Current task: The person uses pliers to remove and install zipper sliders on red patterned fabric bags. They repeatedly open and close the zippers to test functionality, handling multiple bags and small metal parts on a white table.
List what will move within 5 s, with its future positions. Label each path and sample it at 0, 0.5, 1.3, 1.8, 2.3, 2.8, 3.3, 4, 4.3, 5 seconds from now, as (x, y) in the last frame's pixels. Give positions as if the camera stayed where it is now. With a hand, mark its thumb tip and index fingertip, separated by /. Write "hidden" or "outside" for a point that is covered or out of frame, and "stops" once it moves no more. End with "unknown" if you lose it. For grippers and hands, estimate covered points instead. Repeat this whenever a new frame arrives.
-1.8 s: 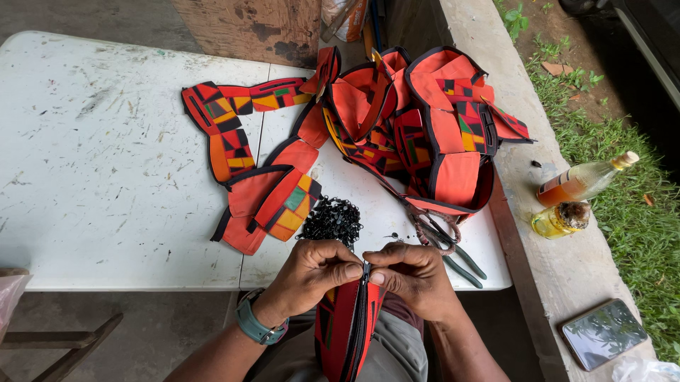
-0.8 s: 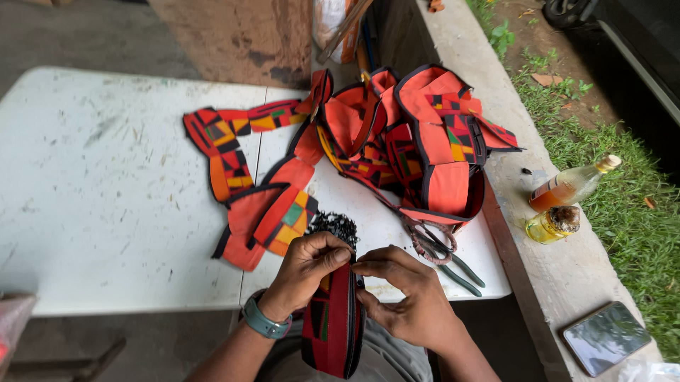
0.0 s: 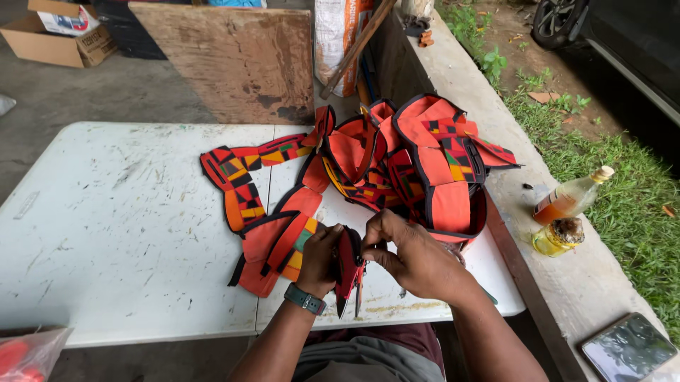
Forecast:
red patchwork zipper pouch with yellow triangle: (348, 271) (348, 294) (437, 320) (421, 292) (413, 286) (417, 284) (416, 289) (409, 290) stops
left hand: (338, 225)/(344, 229) (350, 236)/(356, 241) (457, 346)/(433, 294) (411, 286)/(405, 274) (394, 266)/(389, 262) (396, 258)/(389, 269) (408, 278)/(403, 271) (381, 263)/(381, 276) (376, 251)/(372, 271) (378, 250)/(381, 261)
right hand: (366, 254)/(373, 240) (373, 285)/(375, 261) (445, 304)/(432, 305) (415, 283)/(413, 278) (394, 273)/(399, 274) (392, 270)/(395, 274) (401, 284)/(398, 293) (379, 276)/(389, 288) (371, 271)/(378, 278) (377, 271)/(383, 280)

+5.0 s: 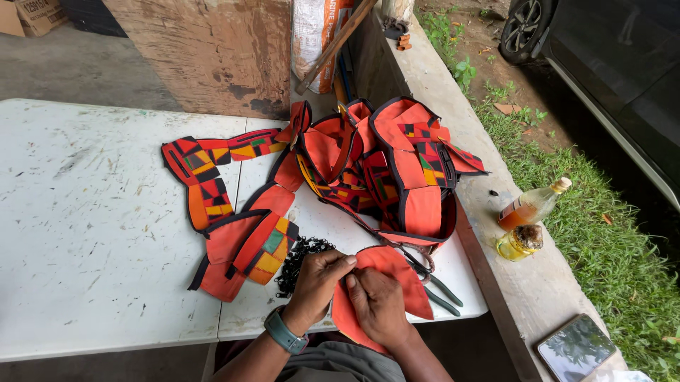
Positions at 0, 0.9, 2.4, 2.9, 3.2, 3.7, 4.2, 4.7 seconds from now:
red patchwork zipper pouch with yellow triangle: (379, 294) (375, 276) (358, 234) (329, 224) (333, 227) (359, 239) (349, 241) (331, 226)
left hand: (351, 258)/(354, 269) (343, 252)/(344, 262) (343, 228)/(339, 224) (293, 235)/(291, 232) (297, 236)/(290, 228) (342, 241)/(337, 231) (341, 233)/(330, 229) (285, 203)/(286, 202)
right hand: (350, 279)/(356, 289) (341, 275)/(348, 276) (416, 273)/(386, 244) (352, 275)/(362, 250) (361, 253)/(363, 258) (346, 265)/(339, 255) (338, 269)/(327, 260) (340, 263)/(337, 256)

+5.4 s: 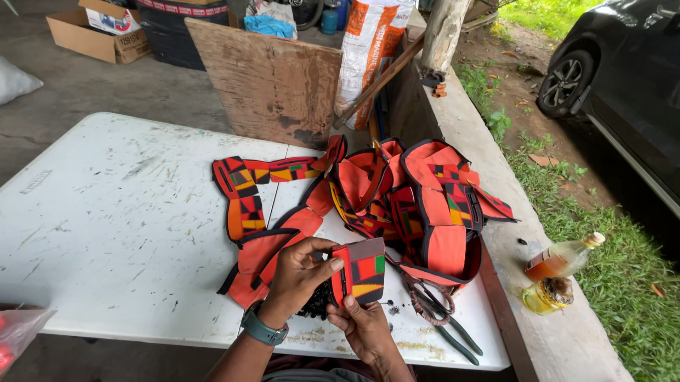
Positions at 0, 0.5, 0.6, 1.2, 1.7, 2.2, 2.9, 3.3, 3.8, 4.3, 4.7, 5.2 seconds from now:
red patchwork zipper pouch with yellow triangle: (358, 273) (344, 273) (341, 280) (290, 265) (314, 273) (339, 298) (337, 295) (329, 288) (324, 275) (314, 265) (311, 254) (333, 268)
large scissors with wrapped handles: (427, 297) (427, 297) (427, 297) (424, 292) (425, 306) (379, 303) (379, 299) (397, 285) (407, 291) (398, 305) (420, 295) (409, 278)
left hand: (337, 262)/(339, 249) (315, 258)/(315, 249) (308, 262)/(308, 252) (250, 250)/(256, 242) (291, 251)/(291, 243) (334, 294)/(326, 236) (336, 292)/(322, 225) (325, 259)/(306, 214) (320, 278)/(317, 255) (310, 270)/(305, 253) (306, 267)/(301, 249) (302, 266)/(306, 250)
right hand: (349, 295)/(341, 293) (338, 305)/(332, 304) (337, 312)/(334, 308) (438, 302)/(437, 288) (434, 338)/(426, 324) (381, 319)/(401, 292) (394, 311)/(400, 291) (371, 307)/(380, 295) (396, 298)/(400, 299) (400, 321)/(415, 317) (391, 299)/(404, 303) (372, 283)/(386, 281)

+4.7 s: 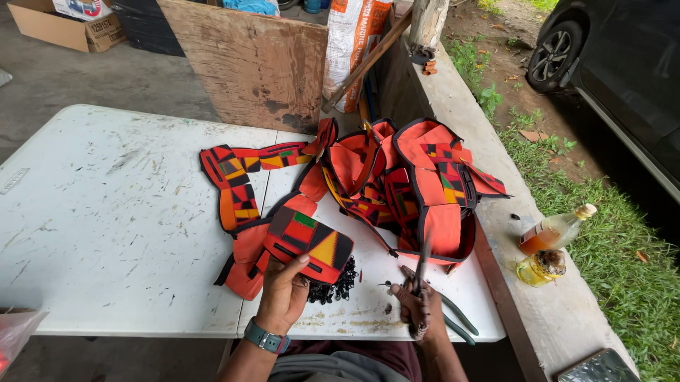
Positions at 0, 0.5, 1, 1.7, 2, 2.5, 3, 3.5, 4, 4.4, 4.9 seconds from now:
red patchwork zipper pouch with yellow triangle: (308, 245) (331, 257) (332, 260) (326, 261) (325, 261) (324, 268) (326, 270) (282, 278) (167, 276) (159, 269) (159, 269)
large scissors with wrapped handles: (419, 281) (408, 265) (399, 269) (395, 280) (401, 281) (402, 287) (394, 290) (365, 279) (390, 244) (389, 256) (400, 252)
left hand: (304, 258)/(297, 241) (299, 258)/(303, 242) (307, 264)/(308, 257) (299, 254)/(301, 249) (290, 255)/(293, 251) (282, 259)/(289, 254) (289, 253)/(294, 248) (233, 261)/(236, 257) (154, 240)/(157, 245) (169, 234)/(156, 226) (281, 208)/(264, 230)
right hand: (390, 286)/(403, 289) (370, 271)/(385, 268) (365, 276)/(380, 276) (361, 282)/(375, 284) (365, 285)/(379, 284) (364, 294)/(378, 290) (358, 306)/(372, 297) (344, 311)/(351, 295) (399, 255)/(399, 234) (402, 270)/(401, 246) (403, 271)/(410, 260)

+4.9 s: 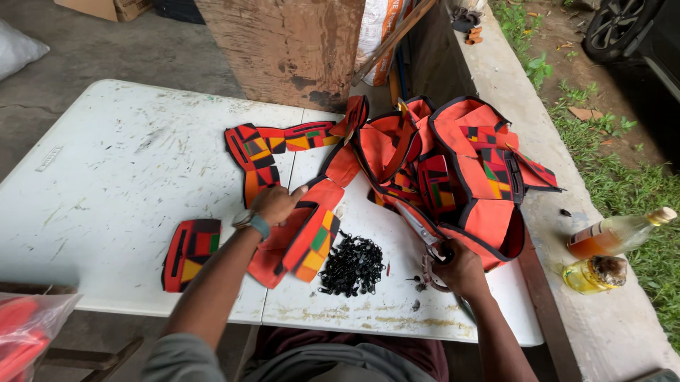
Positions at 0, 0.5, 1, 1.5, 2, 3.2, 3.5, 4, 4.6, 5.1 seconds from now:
large scissors with wrapped handles: (430, 240) (350, 273) (277, 277) (298, 286) (321, 306) (338, 280) (352, 280) (301, 326) (321, 305) (374, 289)
orange-edged patchwork zipper pouch with yellow stripe: hidden (208, 235) (204, 223) (235, 308) (250, 286) (271, 292) (279, 299) (242, 310) (266, 297) (275, 274)
long strip of joined red patchwork panels: (255, 153) (239, 191) (246, 183) (257, 189) (264, 191) (263, 195) (264, 202) (253, 212) (275, 216) (276, 201)
left hand: (308, 189)/(289, 210) (179, 225)/(198, 215) (169, 221)/(183, 213) (252, 269)/(250, 269) (252, 253)/(253, 252) (275, 261)/(279, 240) (286, 266)/(283, 236) (227, 289)/(232, 279) (259, 295)/(254, 288) (274, 269)/(277, 249)
right hand: (432, 260)/(441, 249) (358, 287)/(349, 311) (292, 277)/(289, 316) (305, 292)/(294, 320) (324, 318)/(328, 327) (335, 296)/(351, 286) (357, 294)/(371, 277) (306, 333)/(323, 360) (331, 323)/(324, 336) (366, 320)/(375, 308)

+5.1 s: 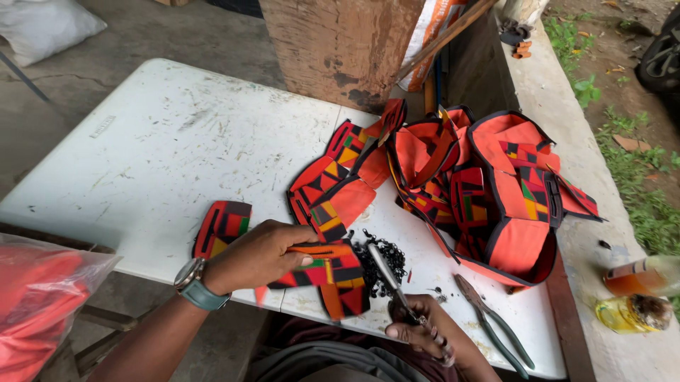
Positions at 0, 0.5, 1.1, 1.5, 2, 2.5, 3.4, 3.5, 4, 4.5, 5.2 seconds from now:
large scissors with wrapped handles: (402, 299) (423, 266) (459, 287) (454, 274) (443, 284) (423, 292) (483, 220) (469, 221) (474, 223) (479, 223) (488, 227)
orange-edged patchwork zipper pouch with yellow stripe: (308, 267) (341, 288) (350, 240) (365, 241) (432, 267) (455, 272) (422, 212) (423, 219) (402, 225) (414, 214) (427, 204)
left hand: (308, 263)/(313, 243) (347, 278)/(362, 250) (339, 252)/(346, 248) (356, 256)/(361, 255) (407, 254)/(401, 241) (434, 283)/(436, 272) (409, 220)/(419, 223) (417, 226)/(415, 231) (403, 258)/(417, 243) (409, 275)/(412, 262) (412, 222)/(416, 200)
right hand: (389, 329)/(400, 318) (431, 284)/(449, 269) (478, 315)/(484, 274) (477, 292)/(489, 275) (449, 293)/(416, 264) (443, 308)/(399, 309) (461, 230)/(459, 227) (454, 236)/(449, 229) (442, 239)/(444, 236) (441, 232)/(457, 233) (449, 236)/(452, 227)

